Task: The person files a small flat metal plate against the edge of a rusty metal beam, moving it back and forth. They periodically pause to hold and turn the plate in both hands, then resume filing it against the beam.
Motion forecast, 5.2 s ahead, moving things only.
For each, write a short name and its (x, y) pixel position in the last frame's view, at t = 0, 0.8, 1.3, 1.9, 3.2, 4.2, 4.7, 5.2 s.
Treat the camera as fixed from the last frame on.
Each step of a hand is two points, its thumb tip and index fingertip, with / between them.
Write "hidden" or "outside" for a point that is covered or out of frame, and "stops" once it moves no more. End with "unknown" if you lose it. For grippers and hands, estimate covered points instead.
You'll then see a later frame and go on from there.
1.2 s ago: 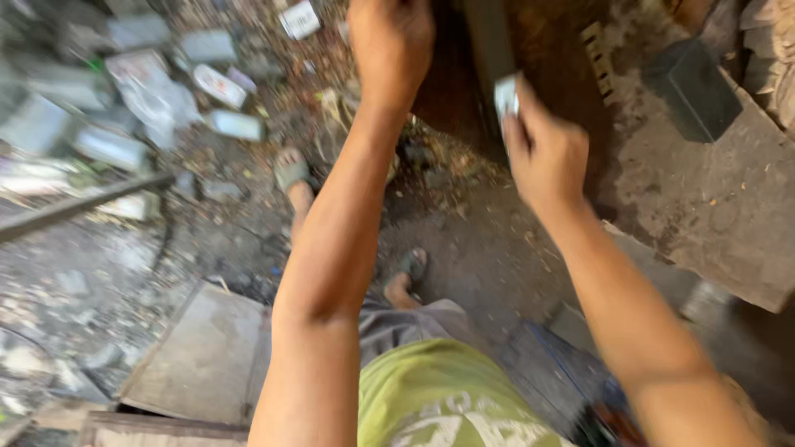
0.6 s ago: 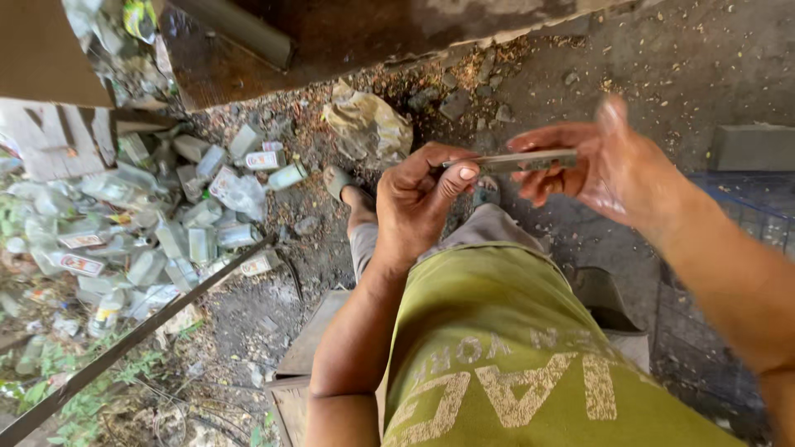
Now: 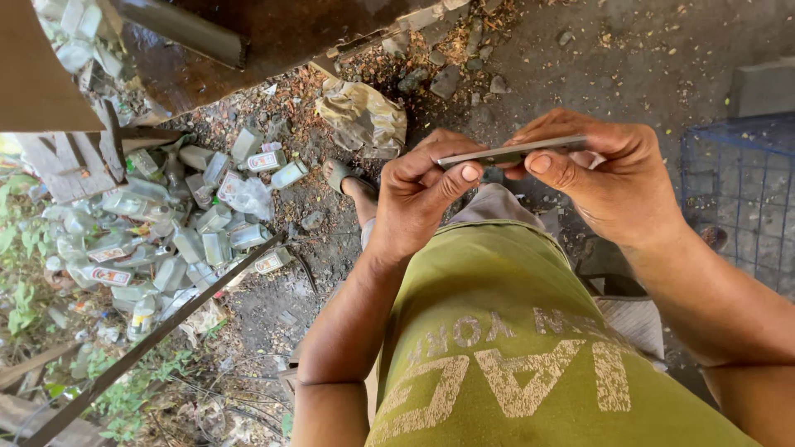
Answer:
small slotted metal plate: (512, 153) (394, 182) (362, 195) (335, 202) (299, 225) (300, 223) (271, 201) (289, 213)
left hand: (477, 173)/(484, 159) (359, 210)/(384, 184) (334, 233)/(354, 200) (312, 225)/(326, 210) (293, 248)/(302, 228) (290, 250)/(299, 228) (278, 242)/(254, 241) (289, 243)/(268, 233)
right hand: (533, 165)/(524, 155) (420, 182)/(402, 168) (385, 193)/(365, 181) (352, 203)/(329, 199) (299, 208)/(299, 206) (312, 200)/(303, 202) (282, 163)/(289, 169) (292, 181)/(309, 188)

